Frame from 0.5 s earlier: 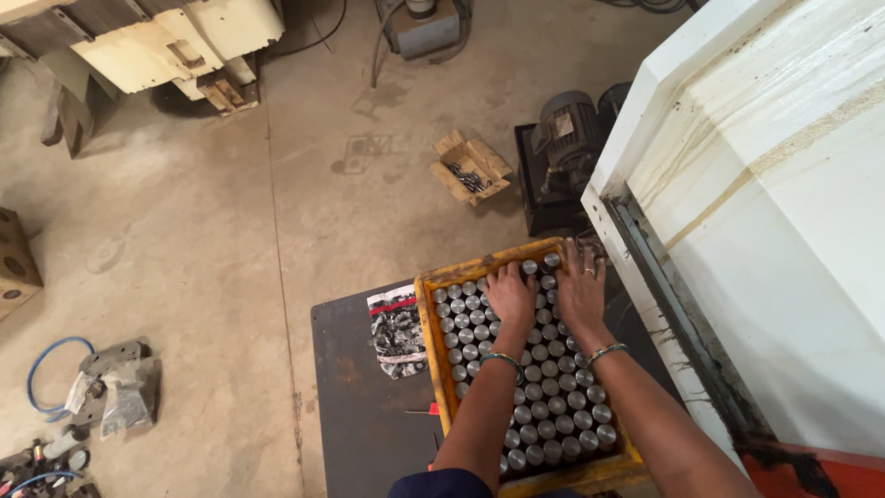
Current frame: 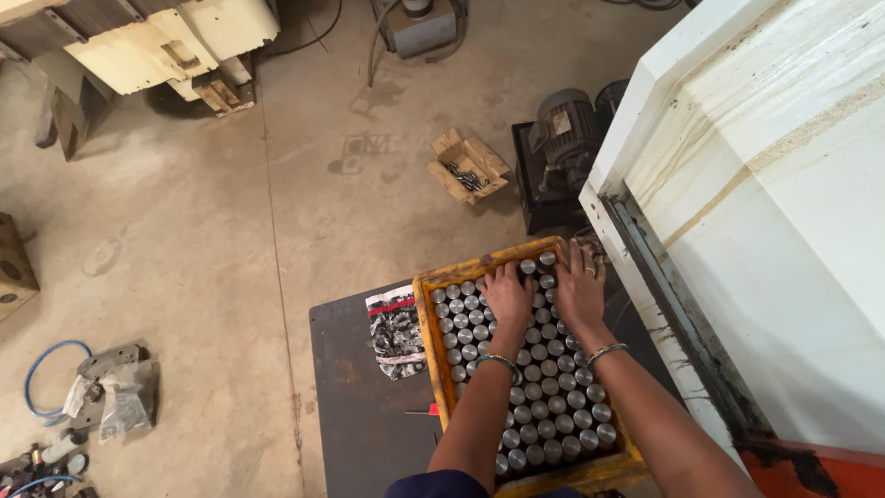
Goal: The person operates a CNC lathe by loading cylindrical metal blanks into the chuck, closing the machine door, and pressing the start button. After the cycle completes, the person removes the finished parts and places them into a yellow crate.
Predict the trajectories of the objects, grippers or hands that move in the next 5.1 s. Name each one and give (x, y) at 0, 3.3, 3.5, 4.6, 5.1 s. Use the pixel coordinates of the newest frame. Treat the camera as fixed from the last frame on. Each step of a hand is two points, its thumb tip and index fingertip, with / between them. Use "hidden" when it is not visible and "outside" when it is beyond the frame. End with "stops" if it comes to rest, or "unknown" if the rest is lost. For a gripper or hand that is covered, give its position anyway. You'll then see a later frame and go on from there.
right hand: (559, 279)/(558, 263) outside outside outside outside

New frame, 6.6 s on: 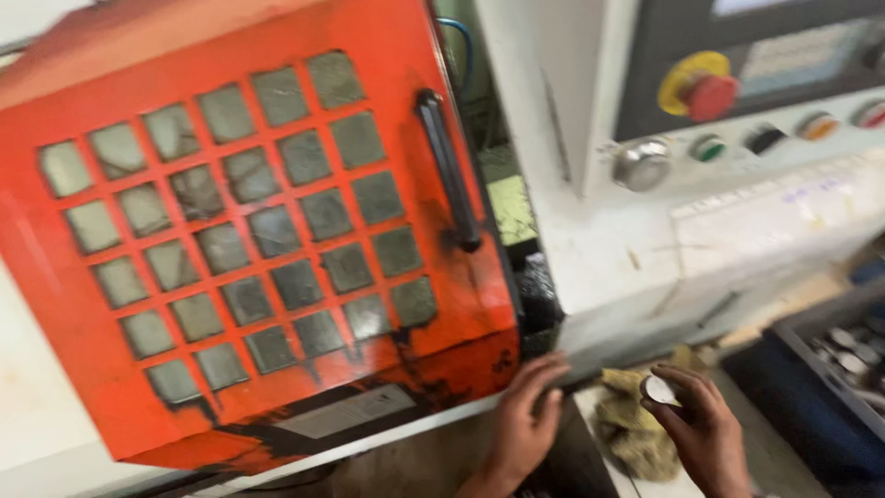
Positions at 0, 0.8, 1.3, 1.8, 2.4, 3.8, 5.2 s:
short steel cylinder blank: (658, 391) (389, 275) (403, 278) (399, 280) (392, 281) (377, 285) (374, 287)
left hand: (553, 392)/(563, 368) (334, 356)/(317, 333) (370, 377)/(373, 364) (365, 386)/(373, 377) (357, 387)/(367, 378) (348, 382)/(356, 371) (351, 378)/(359, 369)
right hand: (649, 405)/(659, 371) (425, 296)/(426, 263) (430, 298)/(438, 272) (426, 303)/(435, 274) (423, 302)/(429, 273) (410, 304)/(427, 270) (411, 304)/(420, 282)

